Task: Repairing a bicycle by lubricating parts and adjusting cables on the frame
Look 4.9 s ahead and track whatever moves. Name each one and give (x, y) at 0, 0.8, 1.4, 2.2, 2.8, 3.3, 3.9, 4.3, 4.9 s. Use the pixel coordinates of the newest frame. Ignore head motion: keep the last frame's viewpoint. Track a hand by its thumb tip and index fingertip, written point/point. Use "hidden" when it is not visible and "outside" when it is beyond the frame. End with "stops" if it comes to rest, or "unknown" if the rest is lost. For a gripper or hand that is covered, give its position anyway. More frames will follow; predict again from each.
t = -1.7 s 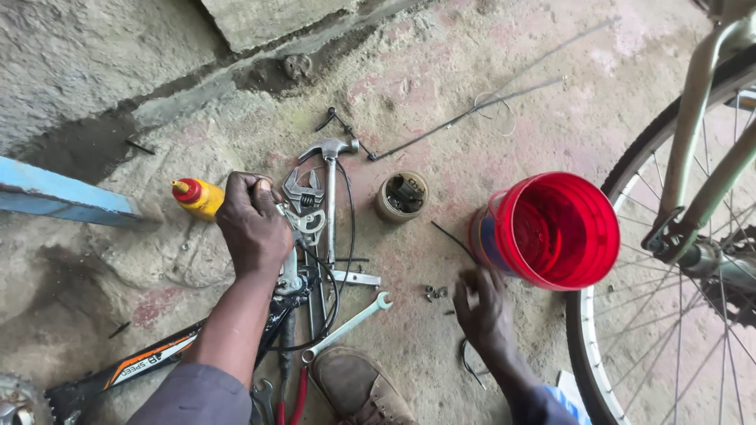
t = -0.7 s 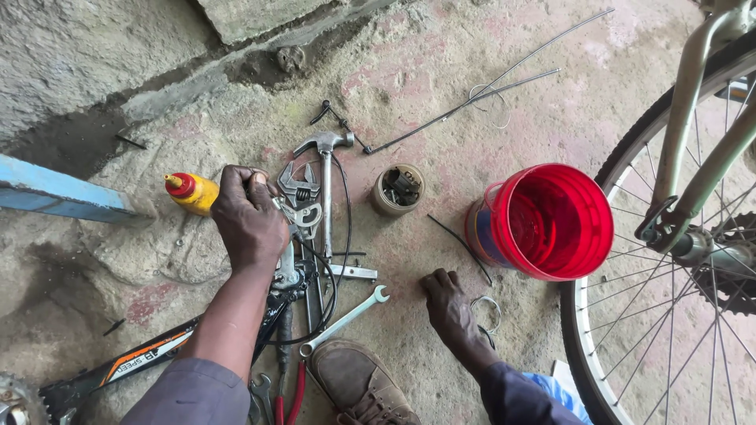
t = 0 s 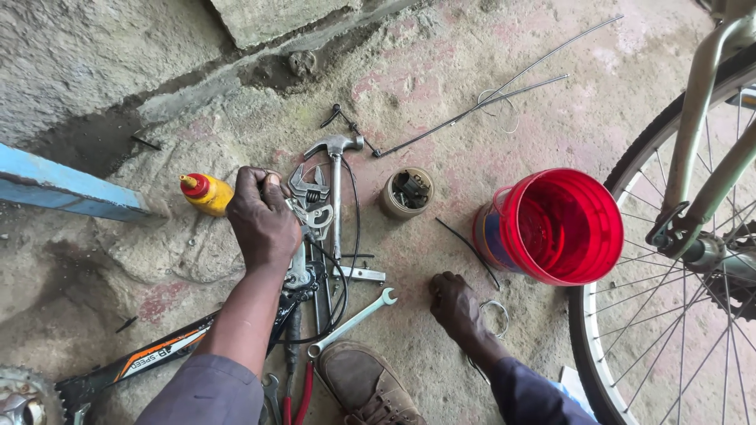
silver offset ring spanner: hidden hidden hidden hidden hidden hidden (408, 273) (378, 190) (388, 290)
right hand: (437, 298)/(435, 294) (434, 221)/(436, 219) (451, 278)/(451, 276) (279, 422)/(279, 413) (273, 421)/(272, 418) unknown

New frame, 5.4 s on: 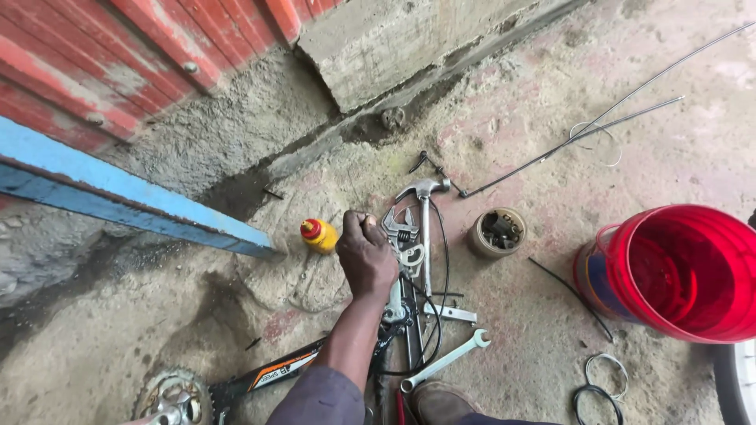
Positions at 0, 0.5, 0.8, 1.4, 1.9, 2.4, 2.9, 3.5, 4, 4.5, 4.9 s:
silver offset ring spanner: hidden hidden hidden hidden (469, 240) (438, 241) (449, 242) (447, 244) (447, 240) (480, 252) (456, 239)

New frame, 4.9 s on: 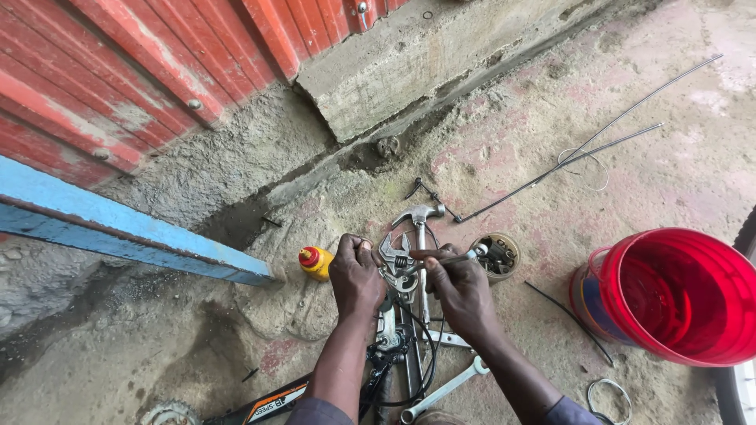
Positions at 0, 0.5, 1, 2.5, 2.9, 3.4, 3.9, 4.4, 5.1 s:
silver offset ring spanner: (443, 261) (417, 296) (414, 302) (440, 222) (446, 271) (433, 275) (418, 297) (402, 274) (412, 290)
right hand: (431, 258)/(417, 261) (402, 290)/(389, 280) (400, 305)/(391, 285) (429, 241)/(434, 229) (454, 259)/(431, 259) (421, 271)/(402, 262) (408, 296)/(392, 273) (386, 279)/(386, 278) (392, 293)/(400, 295)

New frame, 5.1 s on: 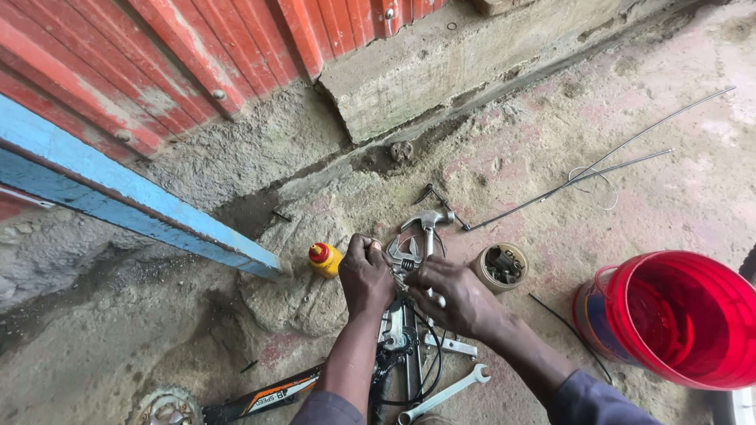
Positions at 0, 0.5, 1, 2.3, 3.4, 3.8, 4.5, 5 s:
silver offset ring spanner: (425, 292) (399, 263) (385, 226) (439, 288) (426, 313) (422, 313) (379, 229) (399, 242)
right hand: (406, 293)/(412, 295) (393, 272)/(402, 274) (382, 228)/(387, 244) (432, 288)/(423, 272) (425, 320)/(413, 289) (418, 316)/(407, 294) (378, 234)/(386, 242) (393, 235)/(401, 248)

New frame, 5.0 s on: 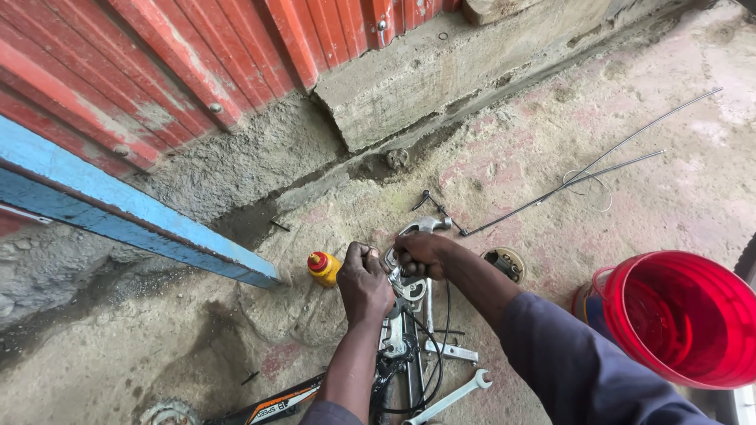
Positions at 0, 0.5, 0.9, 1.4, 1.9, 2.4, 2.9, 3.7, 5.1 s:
silver offset ring spanner: (398, 249) (428, 224) (438, 273) (433, 302) (430, 317) (426, 323) (423, 319) (382, 239) (453, 234)
right hand: (391, 242)/(400, 254) (420, 228)/(421, 260) (431, 273)/(422, 277) (425, 301)/(414, 288) (421, 320)/(411, 304) (424, 331)/(406, 310) (436, 328)/(411, 312) (382, 243)/(386, 251) (433, 235)/(433, 263)

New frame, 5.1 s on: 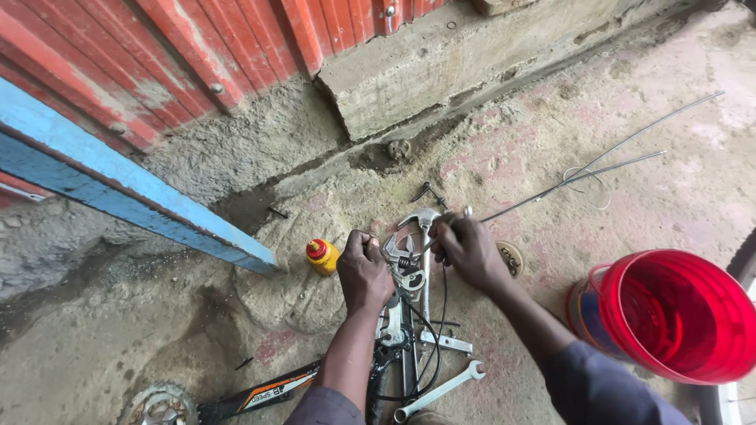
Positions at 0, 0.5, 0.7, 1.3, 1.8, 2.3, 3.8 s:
silver offset ring spanner: (452, 227) (431, 284) (426, 296) (410, 283) (381, 225) (393, 238) (433, 295)
right hand: (432, 227)/(431, 254) (420, 281)/(406, 269) (416, 291)/(403, 274) (400, 287)/(400, 283) (381, 223)/(387, 243) (389, 233)/(397, 249) (421, 291)/(410, 278)

